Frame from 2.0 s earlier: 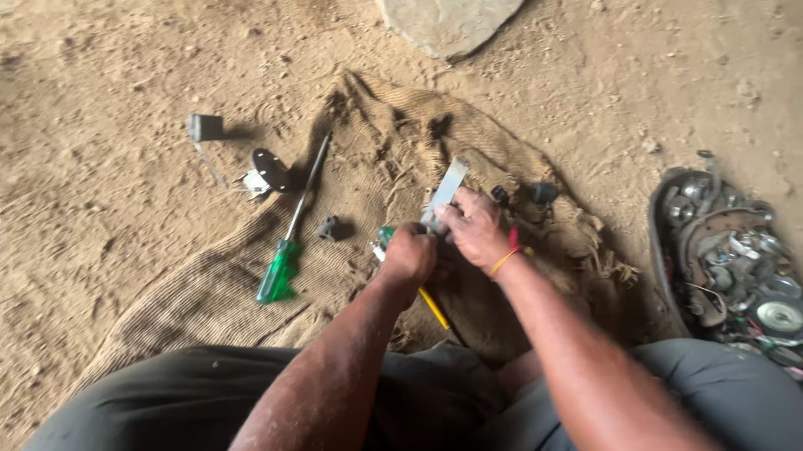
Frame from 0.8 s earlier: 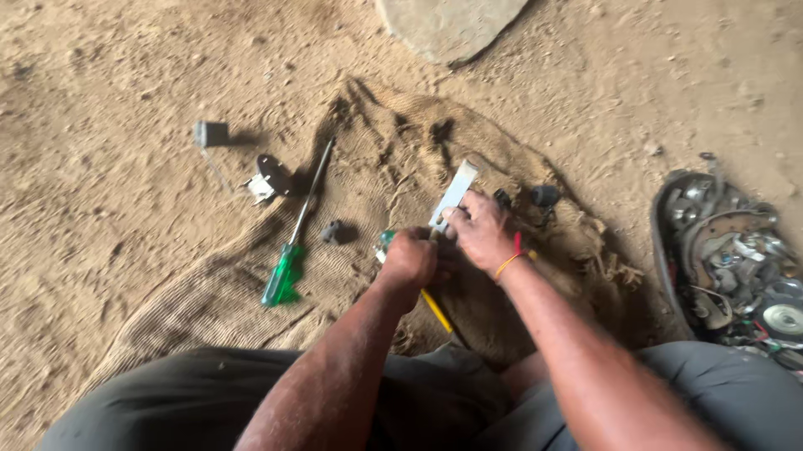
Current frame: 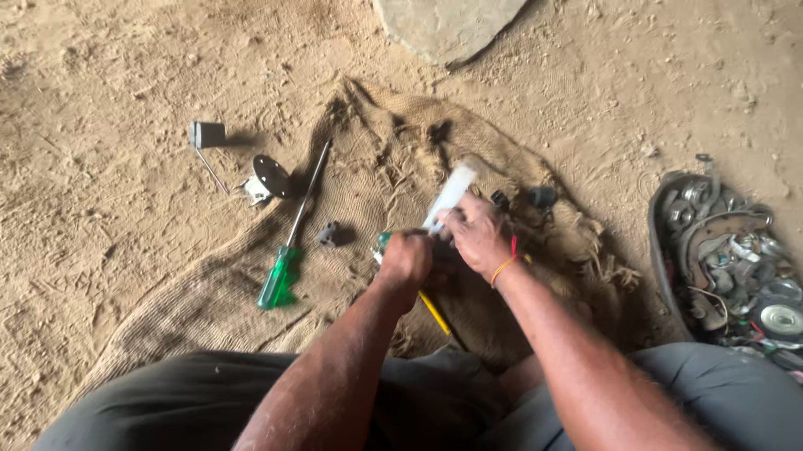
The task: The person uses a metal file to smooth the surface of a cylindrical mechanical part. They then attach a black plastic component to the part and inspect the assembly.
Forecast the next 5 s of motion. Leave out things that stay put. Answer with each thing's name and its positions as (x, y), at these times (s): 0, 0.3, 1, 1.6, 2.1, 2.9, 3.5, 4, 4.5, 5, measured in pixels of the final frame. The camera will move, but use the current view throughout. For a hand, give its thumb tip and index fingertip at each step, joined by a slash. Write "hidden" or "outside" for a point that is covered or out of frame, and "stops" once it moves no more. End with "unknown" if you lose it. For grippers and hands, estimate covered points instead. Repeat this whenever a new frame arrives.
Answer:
flat metal file: (449, 198) (506, 180) (545, 293) stops
cylindrical brass valve body with stem: (437, 241) (444, 222) (468, 221) (490, 268) (480, 236) (497, 224) (496, 233) (489, 246) (478, 226) (504, 210)
left hand: (426, 246)/(438, 242) (440, 241)/(448, 233) (454, 240)/(450, 235) (476, 266)/(447, 247) (390, 195)/(389, 190) (503, 228)/(495, 221) (481, 201)/(460, 216) (478, 176)/(446, 211) (458, 165)/(433, 215) (452, 164)/(476, 193)
right hand: (444, 213)/(443, 213) (499, 191)/(495, 195) (491, 243)/(472, 188) (498, 291)/(507, 267) (466, 257)/(485, 242) (488, 245)/(482, 233) (498, 229)/(504, 257) (515, 202)/(476, 253) (458, 245)/(484, 217) (538, 176)/(485, 234)

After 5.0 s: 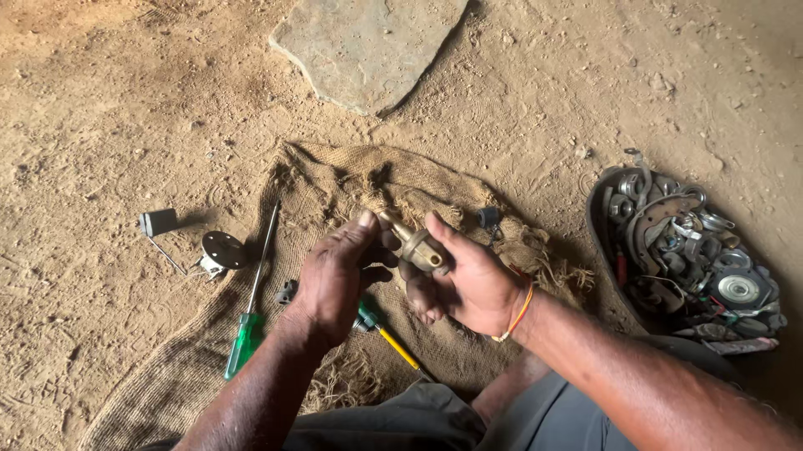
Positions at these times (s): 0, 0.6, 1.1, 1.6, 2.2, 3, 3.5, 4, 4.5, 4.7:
cylindrical brass valve body with stem: (419, 248) (415, 256) (400, 247) (402, 245) (414, 235) (319, 187) (360, 221) (366, 211) (372, 208) (377, 215)
black plastic coil with wire and connector: (489, 217) (489, 217) (489, 217) (489, 217) (489, 217) (489, 217) (492, 218) (420, 200) (422, 188) (417, 199)
left hand: (364, 216)/(394, 237) (392, 234)/(392, 240) (374, 223)/(371, 237) (384, 227)/(387, 239) (369, 222)/(373, 223) (320, 196)/(331, 196) (364, 229)/(368, 227) (365, 219)/(361, 195) (373, 219)/(367, 198) (386, 229)/(374, 196)
right hand: (439, 214)/(407, 274) (392, 283)/(414, 253) (403, 255)/(401, 265) (402, 276)/(408, 250) (437, 214)/(426, 228) (484, 199)/(480, 192) (491, 229)/(493, 210) (432, 209)/(427, 174) (437, 196)/(431, 167) (430, 207)/(423, 177)

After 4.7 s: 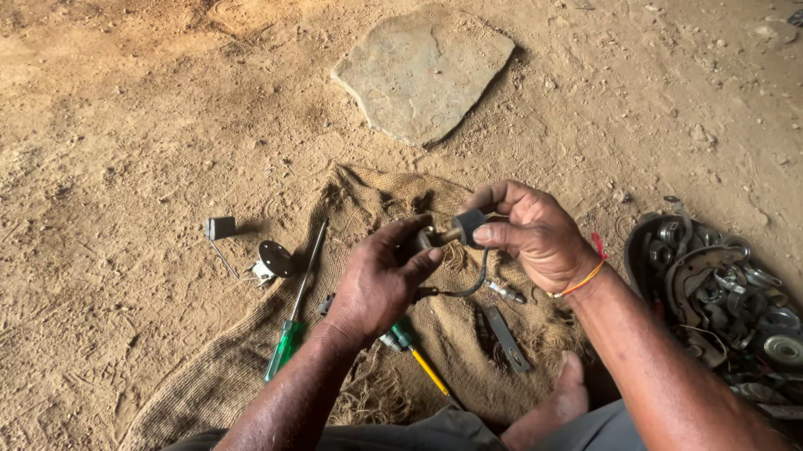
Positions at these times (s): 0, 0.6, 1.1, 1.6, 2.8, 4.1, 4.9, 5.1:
cylindrical brass valve body with stem: (429, 238) (426, 250) (424, 251) (424, 251) (426, 253) (411, 245) (402, 233) (402, 241)
black plastic coil with wire and connector: (470, 227) (460, 239) (457, 242) (460, 242) (460, 250) (426, 243) (422, 221) (424, 225)
left hand: (438, 252)/(426, 220) (434, 240)/(425, 225) (427, 239)/(415, 220) (426, 239)/(402, 219) (441, 258)/(407, 219) (442, 281)/(397, 188) (434, 271)/(388, 189) (436, 268)/(383, 188)
right hand: (480, 235)/(474, 207) (469, 246)/(461, 214) (467, 246)/(459, 214) (468, 246)/(461, 214) (466, 247)/(458, 218) (425, 275)/(430, 196) (429, 261)/(422, 223) (430, 260)/(417, 238)

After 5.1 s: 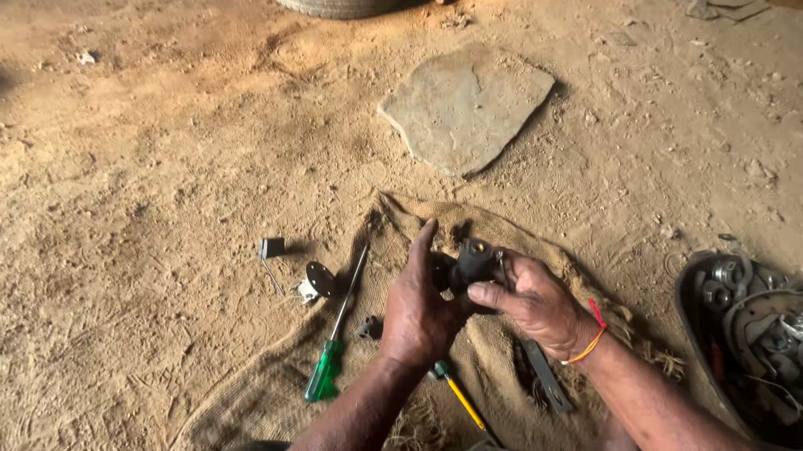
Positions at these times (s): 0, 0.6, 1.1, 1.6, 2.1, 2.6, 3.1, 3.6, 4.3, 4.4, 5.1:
cylindrical brass valve body with stem: (445, 273) (450, 273) (449, 264) (425, 274) (532, 348) (420, 274) (452, 285) (518, 304) (436, 284) (443, 290) (515, 330)
black plastic coil with wire and connector: (476, 259) (460, 246) (441, 234) (425, 248) (533, 320) (417, 252) (444, 258) (485, 259) (435, 260) (448, 268) (503, 283)
left hand: (479, 301)/(429, 222) (478, 283)/(447, 218) (463, 266)/(440, 219) (455, 274)/(431, 231) (553, 372)/(545, 311) (442, 273)/(427, 253) (467, 289)/(454, 246) (506, 293)/(484, 242) (449, 277)/(436, 239) (463, 289)/(454, 245) (519, 322)/(506, 264)
right hand: (473, 293)/(460, 271) (480, 309)/(469, 248) (478, 312)/(458, 271) (538, 256)/(530, 250) (517, 270)/(503, 273) (511, 263)/(507, 272) (523, 271)/(518, 266) (456, 295)/(450, 286) (472, 319)/(475, 322) (463, 342)/(468, 340) (472, 323)/(457, 295)

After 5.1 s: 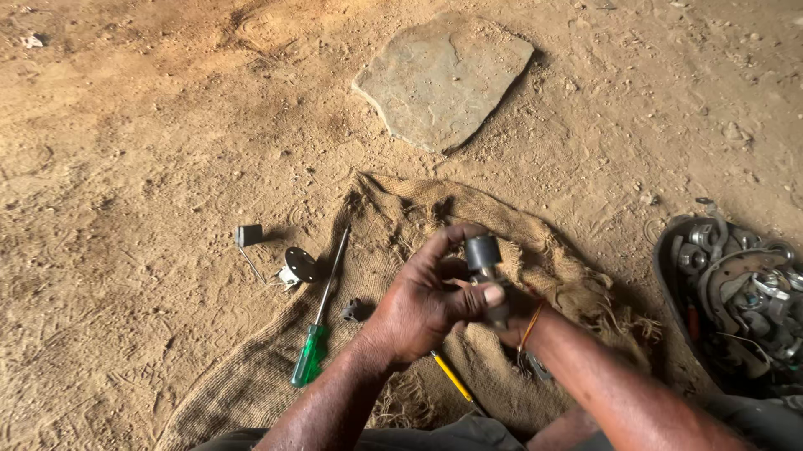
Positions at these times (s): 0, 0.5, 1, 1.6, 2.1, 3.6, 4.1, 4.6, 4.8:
cylindrical brass valve body with stem: (493, 298) (427, 267) (446, 256) (423, 264) (443, 276) (444, 244) (452, 248) stops
black plastic coil with wire and connector: (482, 252) (428, 241) (431, 227) (405, 235) (433, 247) (413, 231) (420, 234) stops
left hand: (496, 290)/(483, 232) (439, 251)/(433, 227) (450, 252)/(428, 209) (426, 247)/(403, 223) (451, 267)/(440, 236) (392, 223)/(393, 229) (406, 228)/(394, 219) (410, 228)/(395, 220) (401, 229)/(386, 220)
right hand: (453, 293)/(438, 267) (457, 292)/(455, 293) (509, 224)/(511, 225) (501, 213)/(498, 219) (501, 220)/(498, 227) (447, 264)/(459, 226) (446, 266)/(460, 222) (466, 249)/(462, 233) (459, 262)/(460, 233)

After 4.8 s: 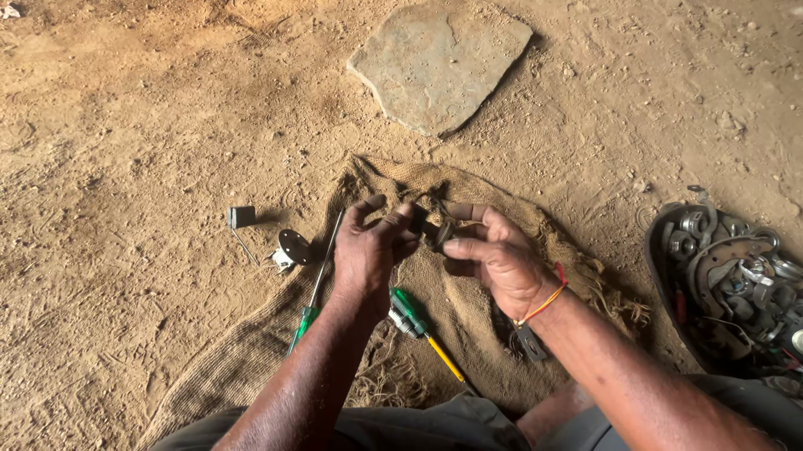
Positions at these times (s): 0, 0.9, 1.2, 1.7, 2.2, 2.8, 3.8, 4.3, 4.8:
cylindrical brass valve body with stem: (447, 236) (478, 208) (478, 211) (471, 214) (461, 221) (461, 222) (459, 235) (458, 235) (445, 236)
black plastic coil with wire and connector: (417, 219) (413, 216) (423, 220) (429, 217) (431, 222) (430, 223) (424, 232) (428, 236) (416, 233)
left hand: (396, 211)/(381, 202) (424, 217)/(413, 206) (416, 216)/(422, 202) (427, 221)/(417, 188) (428, 219)/(403, 186) (428, 221)/(401, 188) (414, 210)/(416, 225) (420, 218)/(420, 227) (404, 211)/(409, 223)
right hand: (454, 245)/(455, 216) (498, 201)/(502, 177) (496, 201)/(497, 185) (483, 212)/(486, 196) (476, 217)/(480, 202) (477, 221)/(483, 200) (467, 233)/(467, 215) (466, 220)/(463, 235) (461, 227)/(445, 250)

